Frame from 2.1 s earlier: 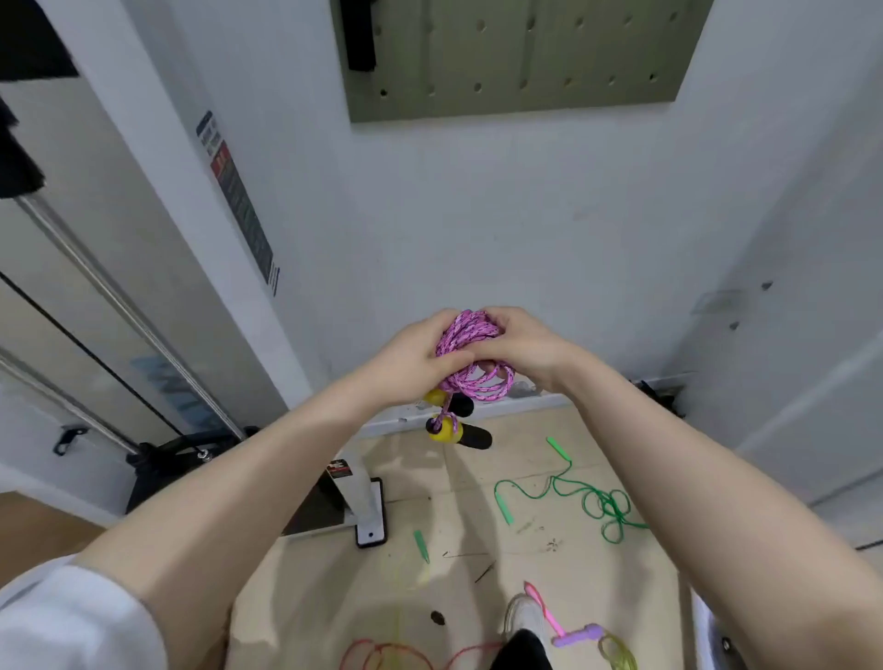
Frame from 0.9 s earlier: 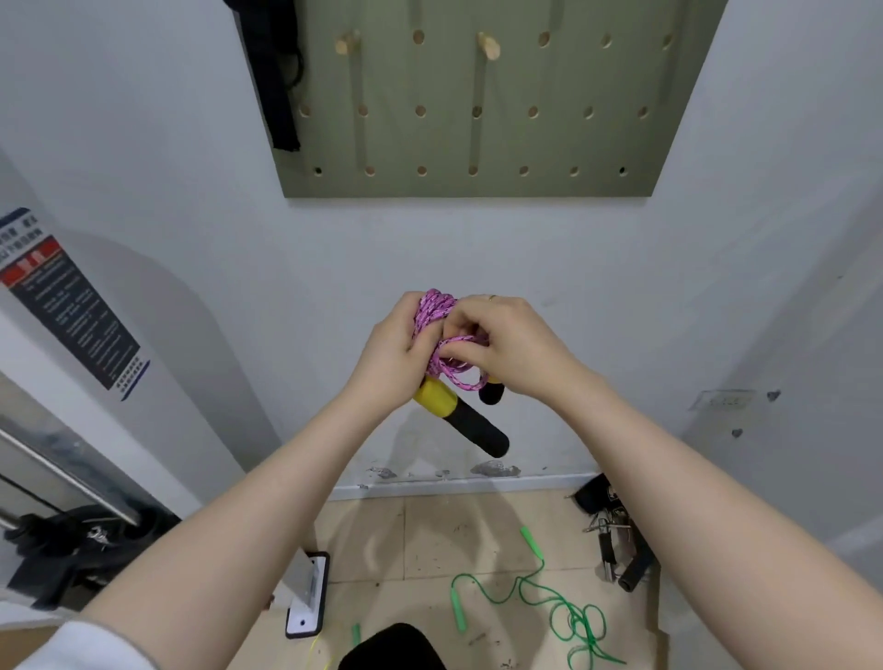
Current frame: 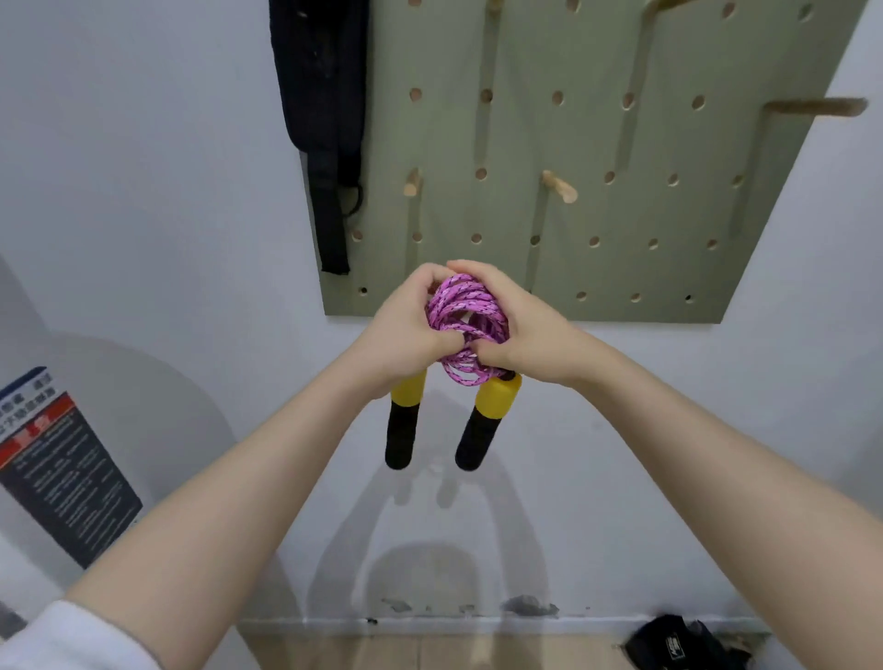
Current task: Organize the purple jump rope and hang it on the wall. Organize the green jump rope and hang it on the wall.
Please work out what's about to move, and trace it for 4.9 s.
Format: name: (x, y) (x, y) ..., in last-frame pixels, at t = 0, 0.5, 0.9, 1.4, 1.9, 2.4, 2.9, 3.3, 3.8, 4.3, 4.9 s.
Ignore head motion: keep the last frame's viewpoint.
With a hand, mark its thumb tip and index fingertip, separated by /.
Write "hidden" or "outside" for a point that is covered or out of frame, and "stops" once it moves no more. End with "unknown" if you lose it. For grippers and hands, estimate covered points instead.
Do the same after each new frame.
purple braided jump rope with yellow and black handles: (465, 332) (414, 195) (414, 192) (415, 201) (419, 214) hidden hidden hidden hidden hidden hidden
left hand: (465, 341)/(468, 287) (398, 180)/(409, 148) (392, 181)/(400, 151) (400, 180)/(392, 137) (335, 449)/(344, 402) outside outside unknown
right hand: (470, 345)/(443, 265) (423, 181)/(425, 158) (453, 192)/(443, 150) (449, 202)/(433, 153) (438, 414)/(409, 411) outside outside unknown

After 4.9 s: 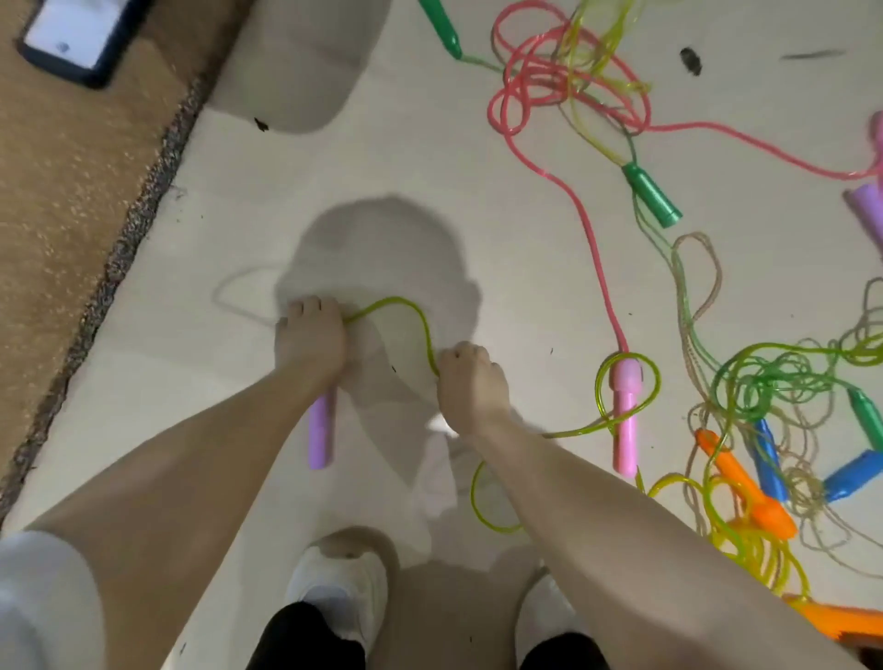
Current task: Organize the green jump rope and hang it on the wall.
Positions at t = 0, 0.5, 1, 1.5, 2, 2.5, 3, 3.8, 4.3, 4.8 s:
green jump rope with lilac handles: (436, 367) (814, 269) outside outside outside outside (848, 321) (817, 293) outside (860, 253)
left hand: (327, 322)/(323, 311) (671, 258)/(649, 277) outside (815, 245)/(799, 99) outside outside outside outside outside outside
right hand: (456, 376)/(449, 366) (848, 305)/(831, 324) outside outside outside outside (819, 474)/(772, 424) (828, 434)/(791, 447) outside outside

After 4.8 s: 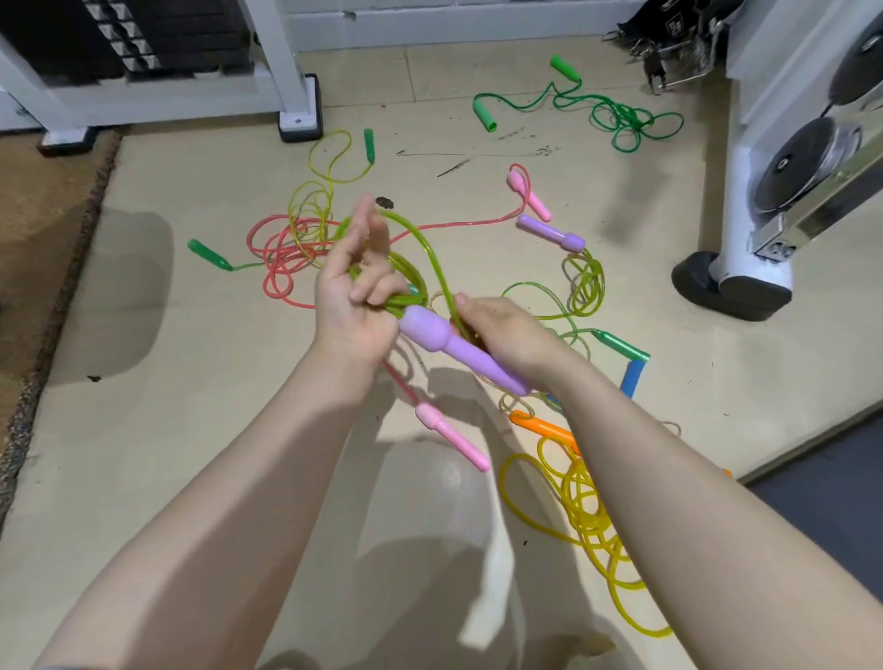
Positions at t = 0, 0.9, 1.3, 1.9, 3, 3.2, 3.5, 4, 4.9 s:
green jump rope with lilac handles: (407, 283) (445, 324) (404, 305) (350, 282) (369, 283) (358, 294) (433, 301) (471, 316) (463, 316)
left hand: (373, 227)/(383, 197) (463, 242)/(511, 331) (430, 238)/(440, 208) (396, 260)/(376, 211) (337, 243)/(332, 276) (329, 256)/(327, 279) (365, 251)/(363, 277) (470, 269)/(479, 294) (459, 273)/(474, 288)
right hand: (454, 297)/(463, 342) (469, 285)/(492, 278) (438, 329)/(439, 345) (478, 410)/(484, 414) (494, 359)/(523, 367) (534, 336)/(540, 350) (544, 210)/(537, 223) (536, 203)/(521, 211) (501, 222)/(482, 227)

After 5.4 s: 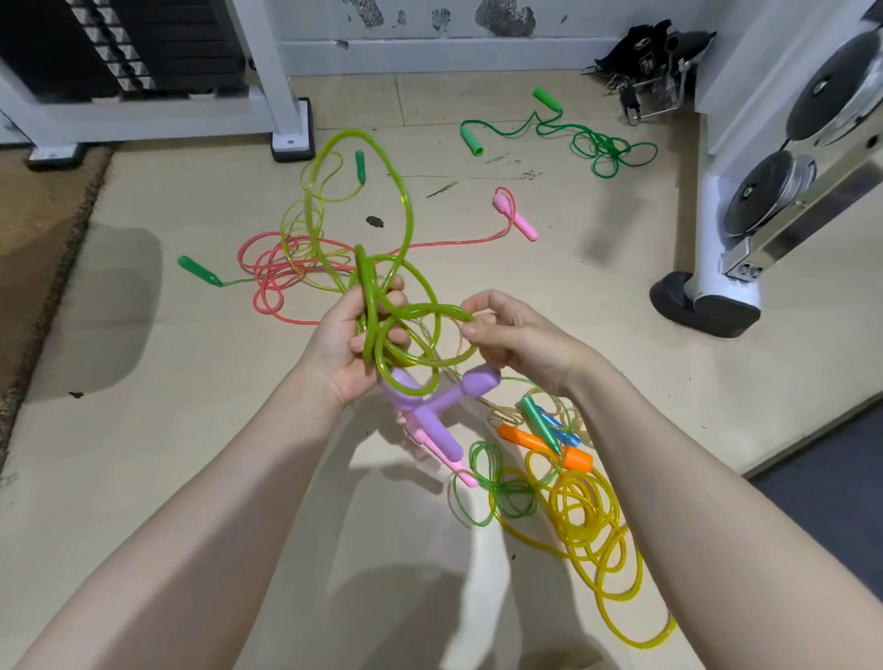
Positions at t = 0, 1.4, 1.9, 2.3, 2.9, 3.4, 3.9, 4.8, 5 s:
green jump rope with lilac handles: (400, 325) (420, 327) (434, 324) (403, 304) (397, 307) (413, 318) (361, 340) (412, 341) (407, 340)
left hand: (390, 280)/(403, 283) (422, 313)/(414, 337) (439, 334)/(437, 348) (388, 309)/(374, 308) (378, 306)/(366, 312) (397, 319)/(389, 327) (356, 334)/(344, 351) (400, 301)/(412, 333) (355, 297)/(358, 319)
right hand: (456, 335)/(462, 318) (469, 292)/(480, 307) (546, 255)/(472, 307) (547, 240)/(475, 310) (525, 239)/(467, 305) (533, 252)/(474, 320) (526, 302)/(518, 287) (462, 292)/(457, 318) (497, 280)/(512, 293)

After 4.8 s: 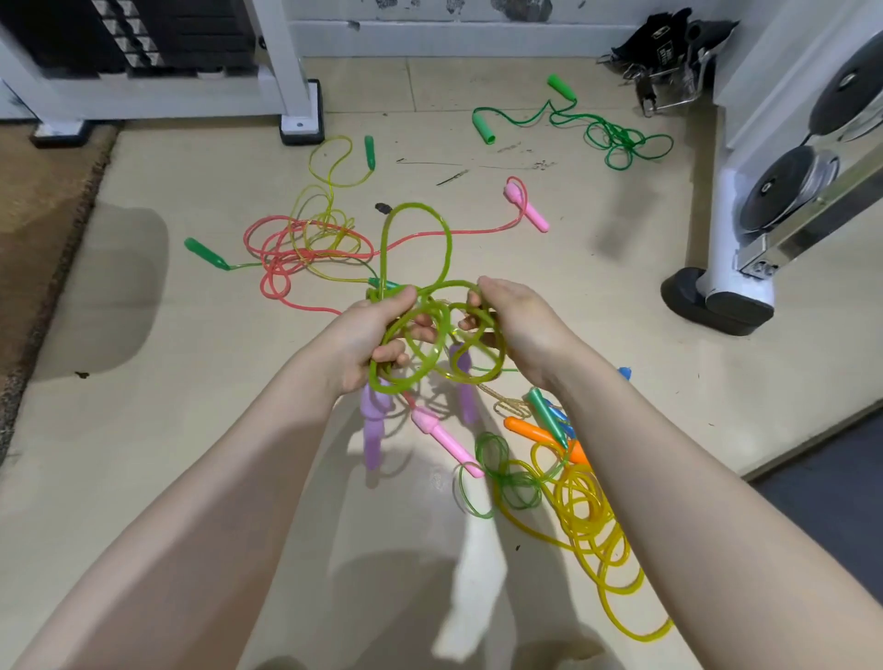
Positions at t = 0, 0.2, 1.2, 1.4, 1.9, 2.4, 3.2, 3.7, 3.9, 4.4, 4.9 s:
green jump rope with lilac handles: (425, 329) (420, 328) (434, 315) (445, 326) (449, 324) (444, 330) (442, 333) (323, 334) (411, 333) (349, 324) (456, 351)
left hand: (414, 288)/(425, 321) (367, 283)/(370, 305) (435, 271)/(416, 306) (476, 307)/(448, 327) (448, 270)/(455, 304) (429, 247)/(454, 309) (459, 248)/(524, 247) (361, 294)/(342, 267) (421, 267)/(479, 324) (394, 291)/(371, 266) (441, 244)/(519, 346)
right hand: (476, 281)/(472, 306) (513, 269)/(528, 282) (427, 313)/(439, 255) (452, 297)/(458, 241) (449, 292)/(431, 251) (466, 280)/(427, 258) (441, 292)/(429, 303) (426, 363)/(428, 365) (450, 276)/(472, 281) (426, 405)/(414, 393) (453, 289)/(462, 283)

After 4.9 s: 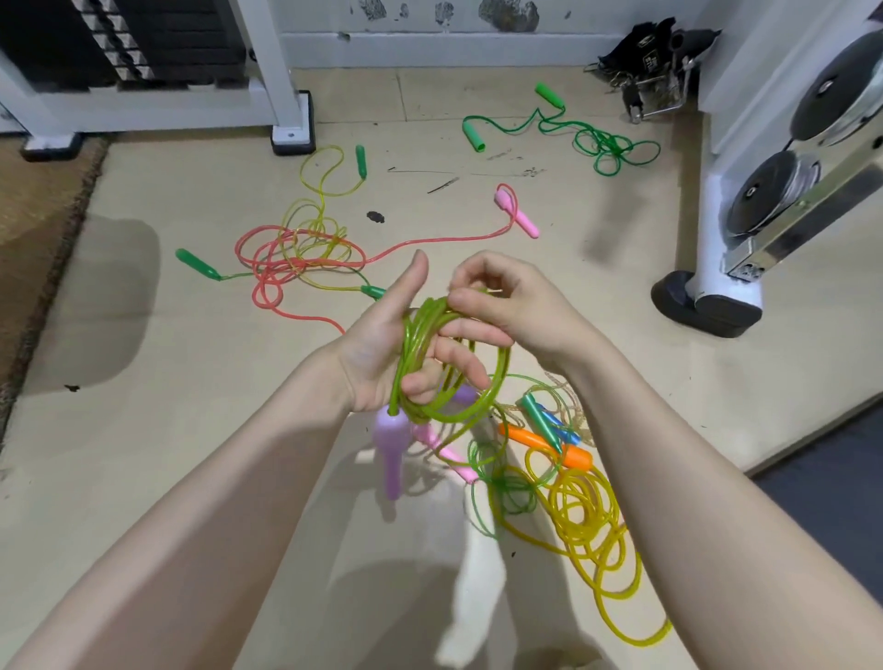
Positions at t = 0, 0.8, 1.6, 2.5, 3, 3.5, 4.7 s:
green jump rope with lilac handles: (444, 359) (462, 347) (368, 324) (419, 328) (386, 320) (433, 365) (394, 329)
left hand: (427, 254)/(507, 354) (489, 300)/(465, 315) (350, 246)/(367, 255) (441, 301)/(459, 273) (431, 322)/(438, 308) (441, 266)/(462, 351) (382, 306)/(384, 311)
right hand: (441, 298)/(450, 292) (468, 240)/(477, 310) (441, 376)/(423, 379) (456, 322)/(445, 347) (407, 379)/(415, 389) (427, 313)/(429, 336) (485, 214)/(468, 250)

